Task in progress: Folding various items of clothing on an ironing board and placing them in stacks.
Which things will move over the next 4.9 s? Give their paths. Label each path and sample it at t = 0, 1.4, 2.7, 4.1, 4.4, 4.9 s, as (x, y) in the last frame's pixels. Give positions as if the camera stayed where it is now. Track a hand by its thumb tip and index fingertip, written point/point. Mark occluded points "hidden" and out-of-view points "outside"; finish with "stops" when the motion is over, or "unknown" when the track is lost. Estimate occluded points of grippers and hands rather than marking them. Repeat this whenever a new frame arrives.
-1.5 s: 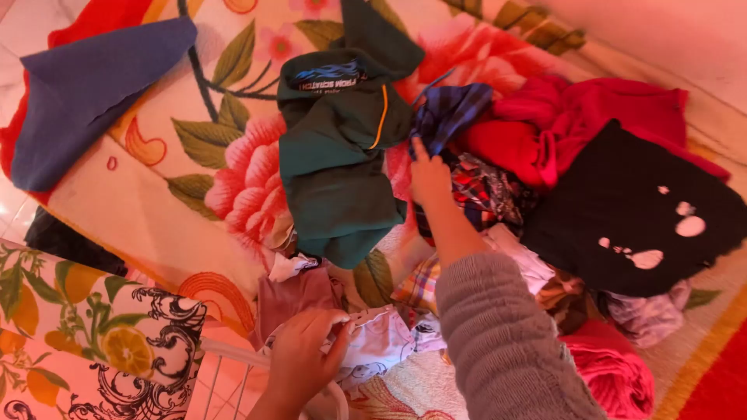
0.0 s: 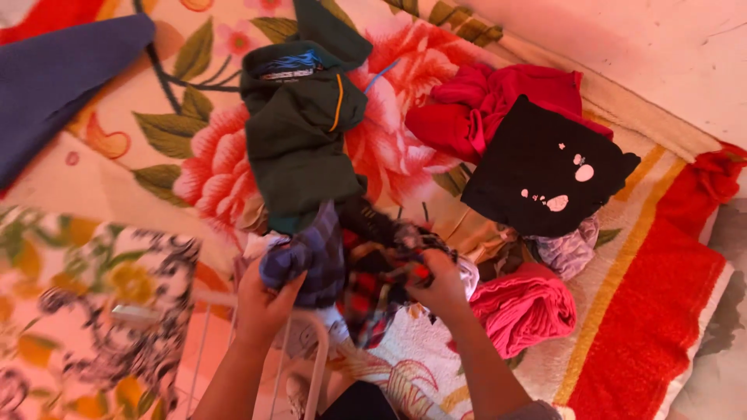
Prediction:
blue plaid shorts: (307, 257) outside outside outside outside outside
black floral garment: (414, 247) outside outside stops
bundle of black and red patterned clothes: (369, 278) outside outside stops
left hand: (301, 273)/(293, 254) outside outside outside outside outside
right hand: (408, 283)/(420, 262) outside outside outside outside outside

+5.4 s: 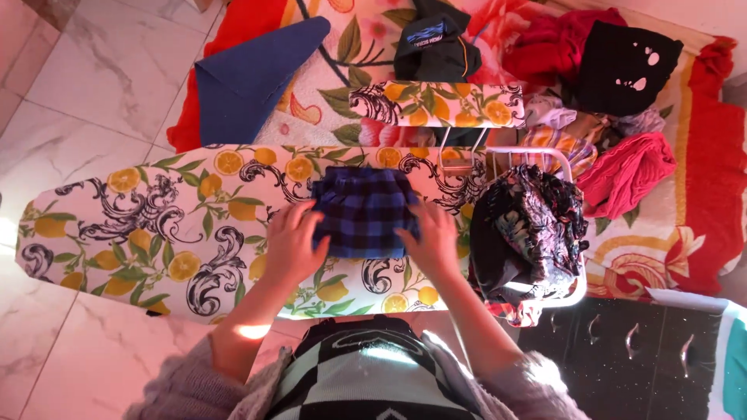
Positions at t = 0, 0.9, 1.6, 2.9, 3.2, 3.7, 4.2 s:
blue plaid shorts: (364, 211) (390, 236) (390, 236) (390, 236) (390, 236) (363, 218) (403, 228)
black floral garment: (543, 228) (605, 210) outside (364, 280) (270, 254) (193, 266) (249, 243)
left hand: (326, 240)/(319, 218) (389, 242)/(389, 207) (400, 210)/(400, 185) (235, 164)/(236, 144) (56, 145)/(65, 129) (201, 173)/(203, 158) (275, 197)/(279, 193)
right hand: (399, 234)/(411, 214) (508, 200)/(538, 185) outside/(728, 133) (564, 156)/(556, 132) (507, 164)/(493, 141) (359, 263)/(354, 227) (406, 223)/(383, 201)

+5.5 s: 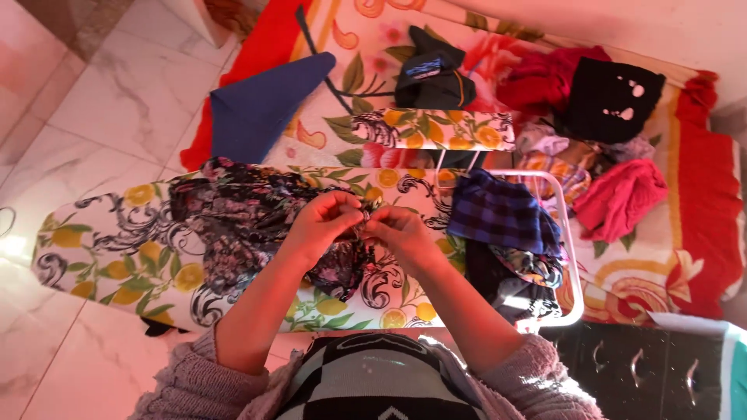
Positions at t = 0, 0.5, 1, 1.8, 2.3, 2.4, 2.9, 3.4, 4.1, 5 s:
black floral garment: (268, 228) (283, 235) (359, 211) (341, 219) (336, 226) (332, 226) (326, 225) (344, 232) (351, 225) (370, 206)
left hand: (358, 217)/(358, 207) (335, 186)/(342, 178) (369, 250)/(364, 224) (319, 165)/(291, 125) (366, 266)/(366, 220) (377, 278)/(381, 228) (365, 225)/(363, 202) (311, 186)/(322, 195) (333, 183)/(336, 177) (307, 159)/(320, 150)
right hand: (370, 225)/(364, 219) (376, 207)/(379, 189) (487, 132)/(483, 132) (400, 215)/(392, 204) (421, 179)/(403, 174) (417, 182)/(393, 178) (383, 253)/(371, 196) (462, 180)/(452, 179) (426, 187)/(456, 171) (473, 181)/(500, 149)

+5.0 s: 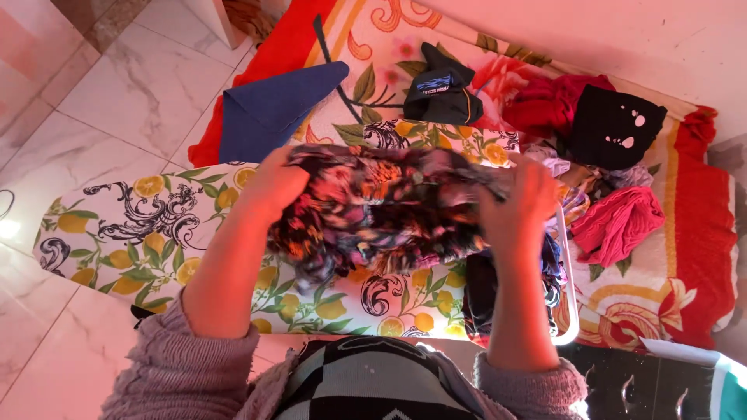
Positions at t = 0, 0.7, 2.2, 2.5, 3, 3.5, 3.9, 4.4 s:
black floral garment: (379, 210) (361, 225) (360, 216) (379, 234) (357, 227) (371, 215) (355, 215) (374, 232)
left hand: (321, 162)/(334, 154) (338, 189)/(344, 159) (359, 171)/(371, 172) (385, 197)/(399, 204) (326, 182)/(328, 177) (304, 189)/(280, 172) (382, 234)/(384, 221) (345, 205)/(341, 203)
right hand: (480, 192)/(507, 161) (406, 219)/(396, 181) (404, 206)/(404, 197) (384, 221)/(386, 194) (458, 215)/(446, 203) (504, 220)/(474, 142) (471, 202)/(457, 130) (481, 184)/(465, 185)

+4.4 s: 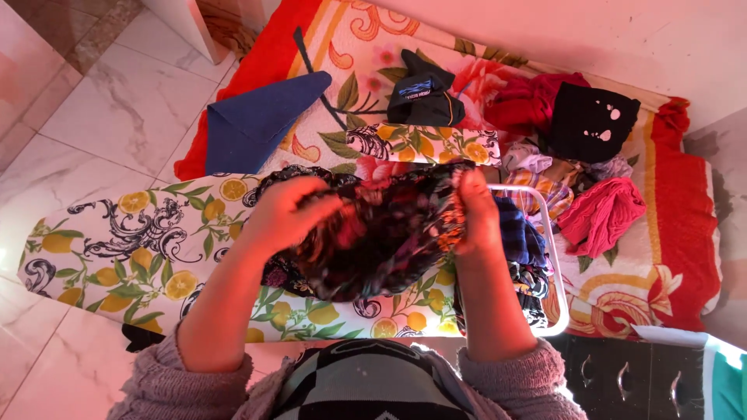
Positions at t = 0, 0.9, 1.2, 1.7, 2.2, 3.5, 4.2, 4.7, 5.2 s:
black floral garment: (364, 231) (339, 233) (333, 231) (350, 246) (347, 246) (360, 228) (359, 228) (359, 228) (431, 199)
left hand: (334, 205)/(330, 203) (371, 255)/(380, 222) (382, 302)/(398, 293) (360, 219)/(366, 221) (359, 221)/(356, 209) (395, 241)/(394, 232) (275, 170)/(287, 168) (362, 210)/(362, 187) (377, 205)/(355, 170)
right hand: (468, 179)/(452, 182) (428, 192)/(395, 160) (456, 180)/(411, 183) (464, 205)/(417, 227) (432, 212)/(401, 208) (447, 194)/(438, 175) (476, 181)/(462, 171) (435, 197)/(409, 171) (652, 208)/(645, 144)

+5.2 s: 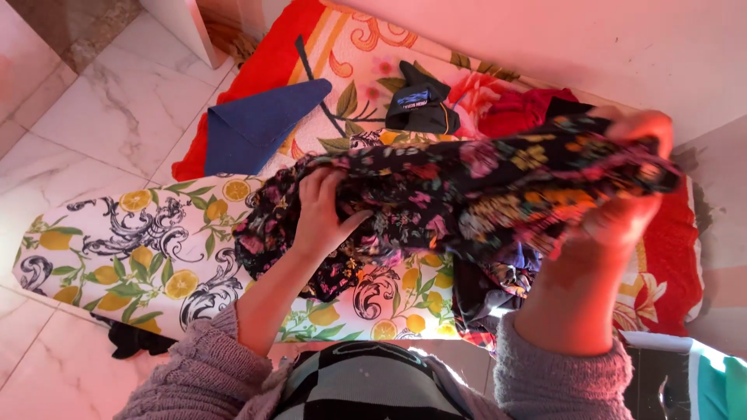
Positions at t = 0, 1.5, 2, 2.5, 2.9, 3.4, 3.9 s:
black floral garment: (420, 201) (428, 178) (350, 231) (339, 231) (320, 192) (311, 237) (316, 241)
left hand: (367, 211)/(344, 178) (265, 148)/(285, 150) (327, 277)/(315, 261) (246, 199)/(241, 205) (228, 158)/(226, 161) (221, 240)/(230, 244) (269, 300)/(258, 302)
right hand: (624, 196)/(614, 140) (492, 222)/(463, 200) (420, 195)/(385, 201) (432, 205)/(428, 200) (397, 209)/(394, 208) (371, 202)/(372, 205) (361, 197)/(368, 189)

